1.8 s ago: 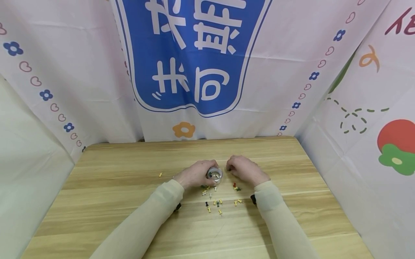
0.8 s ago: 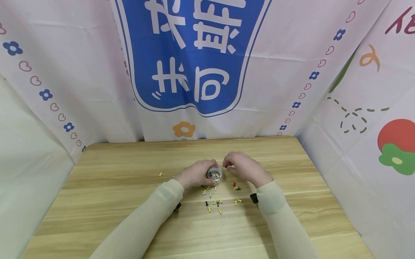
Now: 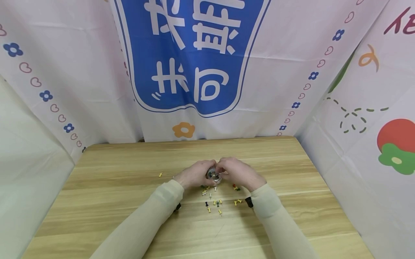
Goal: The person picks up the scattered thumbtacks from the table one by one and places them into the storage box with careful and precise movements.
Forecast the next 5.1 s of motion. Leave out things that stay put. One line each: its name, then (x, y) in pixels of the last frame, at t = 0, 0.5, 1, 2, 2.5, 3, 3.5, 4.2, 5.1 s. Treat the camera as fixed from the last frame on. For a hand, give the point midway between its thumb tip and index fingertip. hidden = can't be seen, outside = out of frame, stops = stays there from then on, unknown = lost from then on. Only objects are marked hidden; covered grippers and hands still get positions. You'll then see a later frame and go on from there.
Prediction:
red thumbtack: (234, 186) (234, 186) (234, 186) (232, 181) hidden hidden hidden (220, 176) (220, 176)
right hand: (212, 176) (222, 173) (228, 179) (228, 183) unknown

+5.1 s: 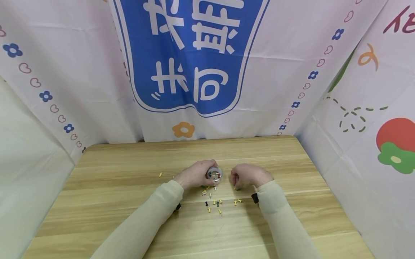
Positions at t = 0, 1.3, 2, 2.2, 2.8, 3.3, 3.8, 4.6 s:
yellow thumbtack: (235, 188) (227, 176) hidden hidden hidden hidden hidden hidden
right hand: (230, 186) (224, 175) (213, 171) (212, 172) (216, 172) (223, 177) (231, 184) (235, 186)

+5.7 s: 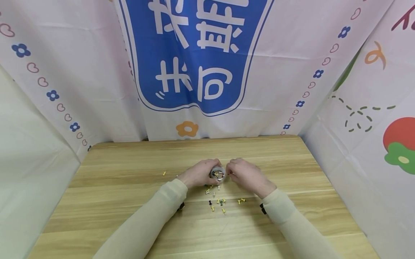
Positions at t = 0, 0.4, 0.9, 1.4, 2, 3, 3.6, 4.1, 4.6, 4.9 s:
yellow thumbtack: (243, 200) (243, 200) (243, 200) (243, 200) (243, 200) (242, 199) (237, 189) (229, 182) (222, 174) hidden
right hand: (223, 175) (217, 173) (217, 173) (224, 181) (235, 192) (239, 198) (234, 188) unknown

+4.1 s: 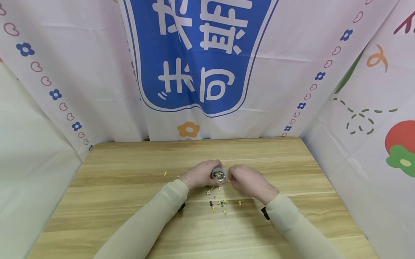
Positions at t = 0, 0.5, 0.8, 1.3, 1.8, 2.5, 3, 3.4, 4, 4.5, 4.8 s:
yellow thumbtack: (230, 182) (223, 175) hidden hidden hidden hidden hidden hidden hidden hidden hidden
yellow thumbtack: (240, 204) (240, 204) (240, 204) (240, 204) (240, 204) (240, 203) (235, 195) (231, 189) (225, 179) hidden hidden

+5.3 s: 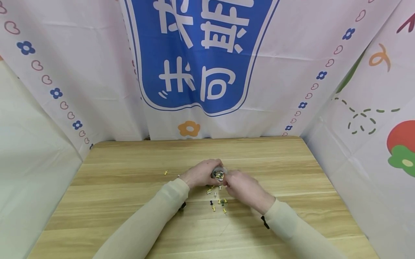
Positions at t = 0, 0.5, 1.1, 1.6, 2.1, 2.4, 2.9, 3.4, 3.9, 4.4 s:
yellow thumbtack: (225, 211) (225, 211) (225, 211) (225, 211) (224, 197) (224, 189) (223, 177) hidden hidden hidden
right hand: (220, 187) (220, 199) (221, 209) (221, 210) unknown

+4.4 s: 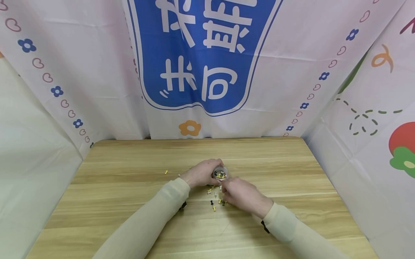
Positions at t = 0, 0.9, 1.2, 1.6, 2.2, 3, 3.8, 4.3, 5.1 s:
yellow thumbtack: (226, 201) (225, 199) (225, 193) (224, 183) (223, 175) hidden hidden hidden hidden
green thumbtack: (223, 204) (223, 204) (223, 204) (223, 204) (223, 204) (223, 204) (222, 203) (222, 202) (225, 188)
right hand: (217, 194) (221, 198) (220, 193) (220, 183) (219, 174) (218, 182) (217, 201) (217, 204) (218, 190)

